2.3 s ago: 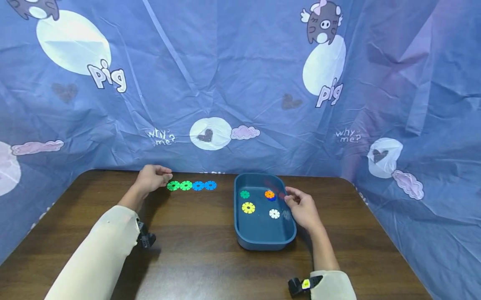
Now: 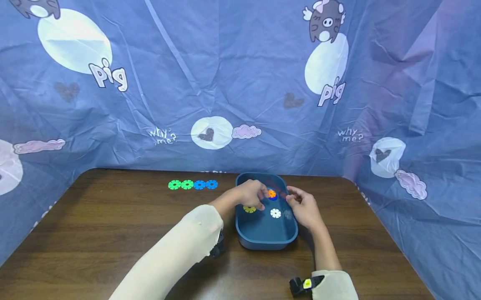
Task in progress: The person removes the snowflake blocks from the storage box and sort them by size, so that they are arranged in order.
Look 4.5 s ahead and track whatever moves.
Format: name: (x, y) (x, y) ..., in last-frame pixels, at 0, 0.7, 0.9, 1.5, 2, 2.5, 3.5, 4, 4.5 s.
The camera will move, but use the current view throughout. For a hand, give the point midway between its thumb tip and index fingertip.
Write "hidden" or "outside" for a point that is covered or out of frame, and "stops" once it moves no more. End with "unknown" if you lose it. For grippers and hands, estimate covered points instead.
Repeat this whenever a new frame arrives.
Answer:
large yellow snowflake block: (250, 208) (258, 212) (258, 212) (260, 211) (263, 210) (264, 214) (257, 196) (234, 188) (207, 180)
left hand: (263, 200) (267, 202) (265, 202) (260, 209) (263, 208) (263, 209) (255, 193) (233, 183) (207, 176)

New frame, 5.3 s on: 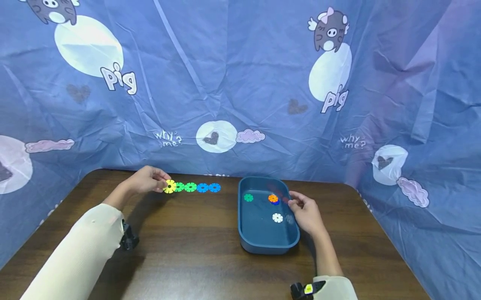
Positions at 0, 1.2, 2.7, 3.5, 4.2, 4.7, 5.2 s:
left hand: (169, 181) (164, 182) (181, 171) (236, 177) (267, 195) (273, 207) (274, 211)

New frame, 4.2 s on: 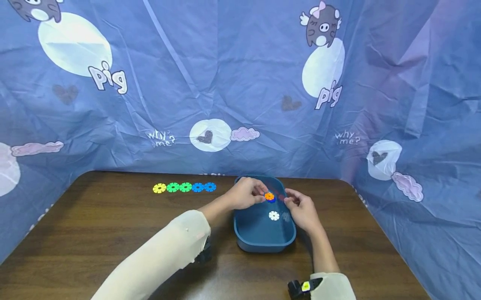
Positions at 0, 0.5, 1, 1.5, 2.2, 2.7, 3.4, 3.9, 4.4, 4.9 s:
small white snowflake block: (274, 216) (274, 216) (274, 215) (274, 215) (272, 211) (263, 193) (228, 178) (198, 172) (169, 174) (147, 181)
left hand: (263, 193) (269, 205) (270, 209) (272, 212) (269, 208) (260, 189) (227, 174) (198, 169) (171, 172) (149, 177)

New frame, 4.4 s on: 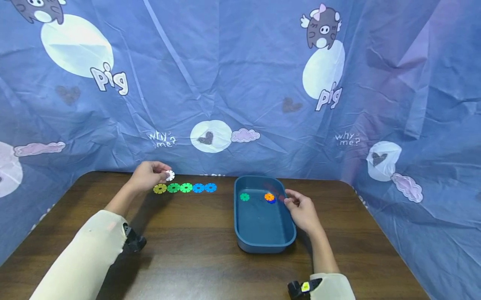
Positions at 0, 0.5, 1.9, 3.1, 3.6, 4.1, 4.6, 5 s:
small white snowflake block: (170, 175) (147, 181) (148, 188) stops
left hand: (171, 172) (150, 178) (149, 184) (156, 174) (195, 167) (231, 171) (258, 183) (266, 191)

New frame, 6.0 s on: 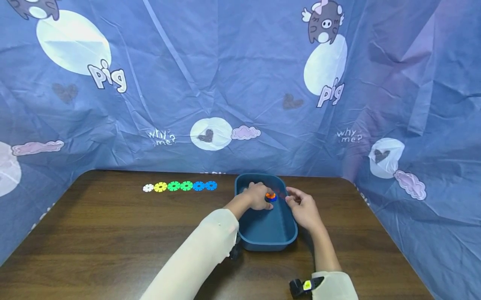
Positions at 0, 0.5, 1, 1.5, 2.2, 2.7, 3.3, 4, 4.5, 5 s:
small orange snowflake block: (271, 196) (271, 205) (269, 210) (266, 219) (265, 219) (265, 217) (261, 202) (223, 183) (172, 178) (142, 181)
small dark blue snowflake block: (272, 198) (270, 203) (270, 202) (271, 210) (272, 214) stops
left hand: (270, 198) (267, 208) (268, 203) (266, 212) (265, 214) (263, 216) (261, 201) (223, 180) (174, 175) (143, 179)

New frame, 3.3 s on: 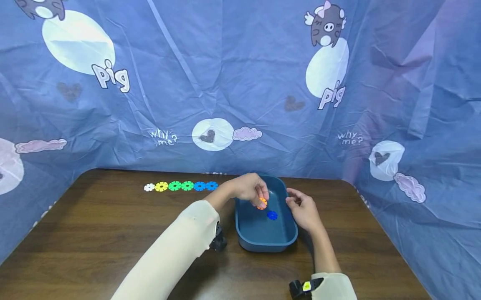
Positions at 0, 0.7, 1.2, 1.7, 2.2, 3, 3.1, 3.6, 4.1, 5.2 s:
small orange snowflake block: (262, 203) (224, 183) (174, 177) (143, 181) (139, 186) stops
left hand: (262, 201) (224, 181) (176, 175) (144, 178) (141, 183) (156, 169) (166, 167) (211, 168) (244, 182) (270, 208)

